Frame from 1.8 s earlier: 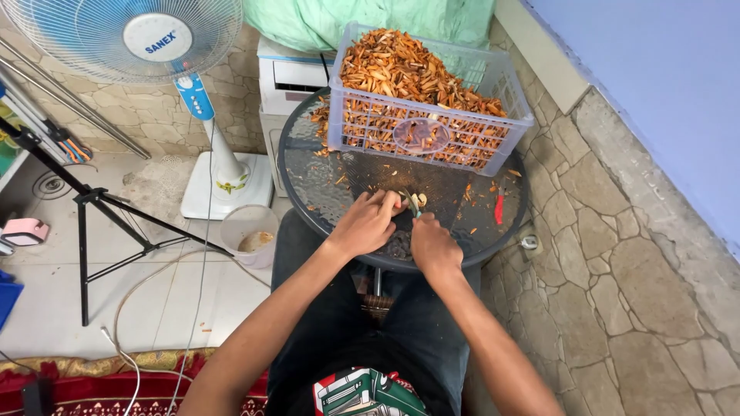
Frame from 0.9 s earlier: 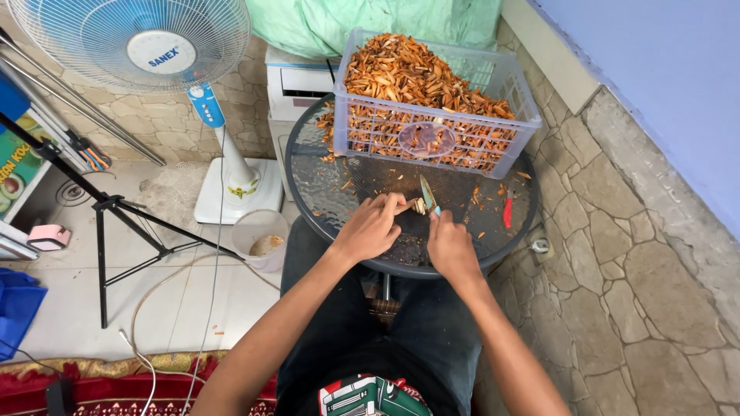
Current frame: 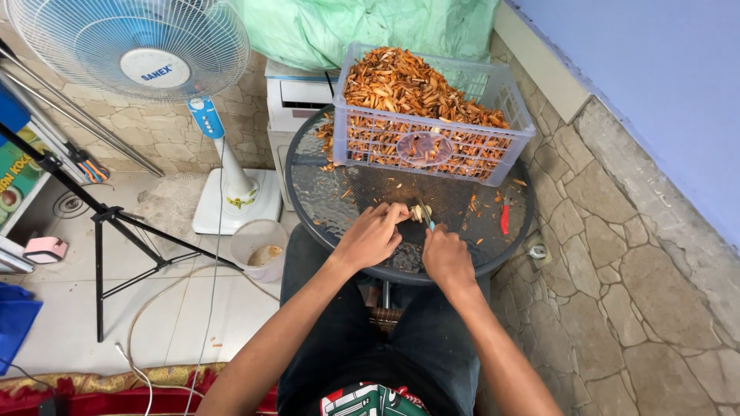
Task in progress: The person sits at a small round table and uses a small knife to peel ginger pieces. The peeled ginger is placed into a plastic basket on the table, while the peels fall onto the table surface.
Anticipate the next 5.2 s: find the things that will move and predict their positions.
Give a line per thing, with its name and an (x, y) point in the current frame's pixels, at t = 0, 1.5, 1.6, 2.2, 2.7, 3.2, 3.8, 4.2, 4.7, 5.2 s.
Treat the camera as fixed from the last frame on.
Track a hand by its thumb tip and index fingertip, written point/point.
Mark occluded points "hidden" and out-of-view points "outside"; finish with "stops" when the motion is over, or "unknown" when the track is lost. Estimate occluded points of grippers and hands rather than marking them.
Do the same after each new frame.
right hand: (431, 234)/(443, 232) (421, 237)/(433, 236) (422, 236)/(434, 235) (422, 237)/(436, 233) (422, 238)/(436, 234) (422, 236)/(436, 234) (423, 237)/(436, 232) (421, 237)/(433, 232) (418, 236)/(432, 246) (432, 229)/(433, 249)

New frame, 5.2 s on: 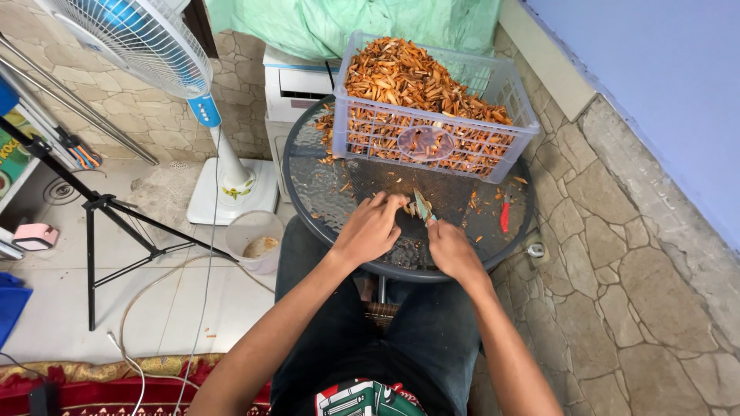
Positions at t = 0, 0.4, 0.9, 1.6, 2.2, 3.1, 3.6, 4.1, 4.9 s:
small knife with light blue handle: (427, 213) (424, 215) (424, 215) (423, 215) (423, 215) (421, 216) (422, 217) (443, 215) (443, 215)
left hand: (394, 224)/(403, 207) (396, 224)/(406, 209) (398, 223)/(407, 210) (399, 224)/(408, 209) (399, 225)/(412, 210) (399, 225)/(409, 211) (398, 225)/(405, 214) (399, 229)/(412, 208) (400, 229)/(422, 207)
right hand: (432, 223)/(432, 243) (428, 222)/(429, 241) (426, 227)/(436, 234) (426, 228)/(437, 232) (424, 228)/(437, 230) (421, 231)/(435, 231) (421, 228)/(433, 237) (451, 225)/(442, 250) (452, 228)/(446, 252)

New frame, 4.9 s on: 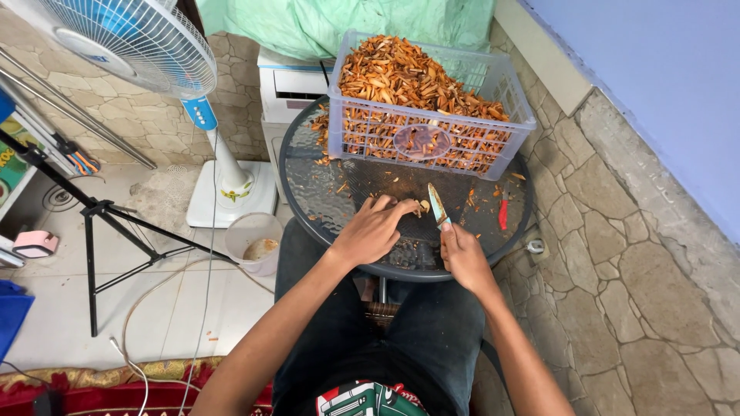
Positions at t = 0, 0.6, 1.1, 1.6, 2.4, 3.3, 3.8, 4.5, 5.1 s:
small knife with light blue handle: (439, 213) (440, 212) (440, 211) (439, 211) (440, 213) (440, 212) (424, 223) (419, 220) (419, 219)
right hand: (448, 225)/(443, 250) (449, 224)/(442, 249) (449, 224)/(442, 250) (448, 222)/(441, 248) (447, 223)/(440, 248) (447, 226)/(442, 249) (427, 234)/(432, 249) (420, 229)/(429, 239) (421, 229)/(431, 238)

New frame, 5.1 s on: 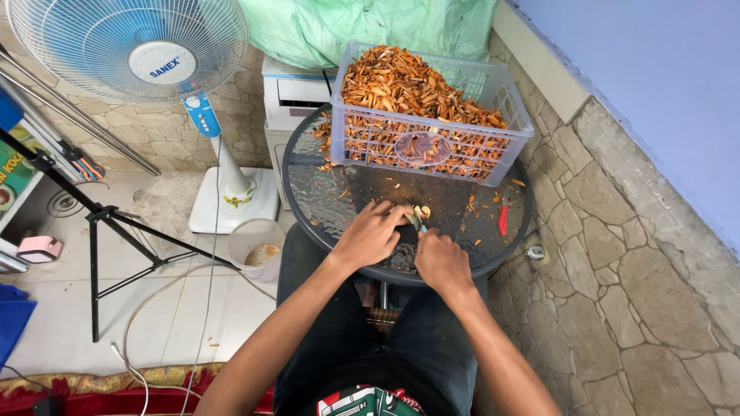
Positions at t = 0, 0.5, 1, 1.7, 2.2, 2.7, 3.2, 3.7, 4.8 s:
right hand: (421, 235)/(431, 244) (419, 236)/(432, 236) (420, 237)/(433, 233) (419, 241)/(430, 232) (424, 231)/(430, 247) (434, 231)/(435, 251) (436, 230)/(436, 250) (431, 234)/(435, 247) (428, 240)/(438, 247)

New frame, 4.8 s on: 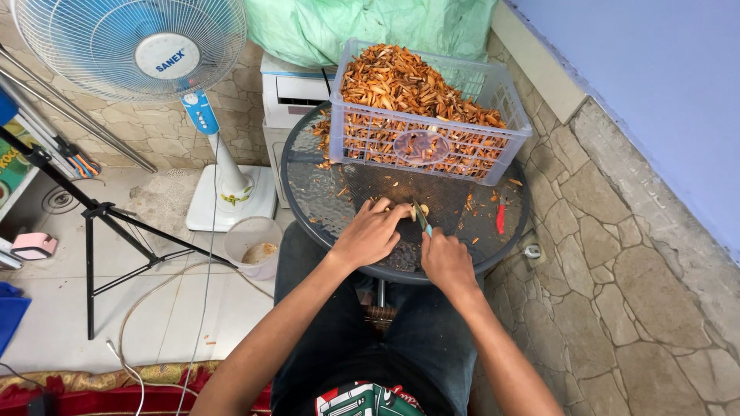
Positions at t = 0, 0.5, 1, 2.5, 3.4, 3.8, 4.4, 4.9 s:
small knife with light blue handle: (424, 223) (420, 224) (420, 221) (415, 217) (434, 213) stops
right hand: (425, 237)/(435, 244) (420, 235)/(431, 239) (420, 236)/(432, 239) (417, 233)/(429, 233) (442, 223)/(434, 245) stops

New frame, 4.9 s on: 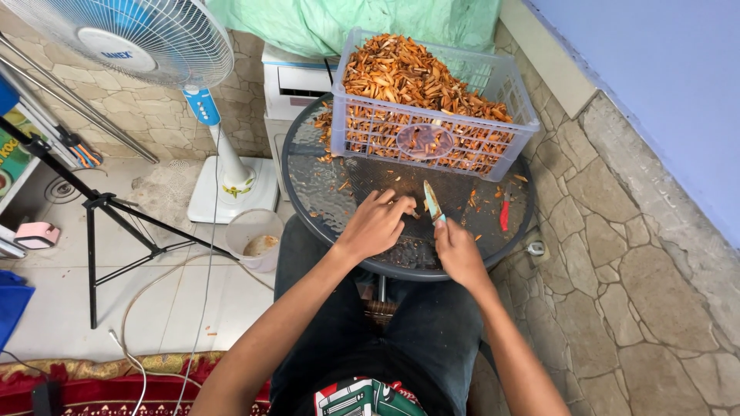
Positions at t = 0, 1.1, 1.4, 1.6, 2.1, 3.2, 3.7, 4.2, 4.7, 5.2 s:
small knife with light blue handle: (435, 208) (427, 219) (427, 220) (427, 220) (427, 218) (422, 216) (421, 215) (436, 214) (442, 211) (434, 215)
right hand: (443, 220)/(438, 240) (428, 231)/(441, 242) (429, 233)/(440, 244) (428, 233)/(440, 244) (429, 232)/(440, 242) (422, 229)/(436, 240) (421, 225)/(433, 237) (445, 220)/(439, 243) (451, 219)/(442, 241) (441, 222)/(438, 244)

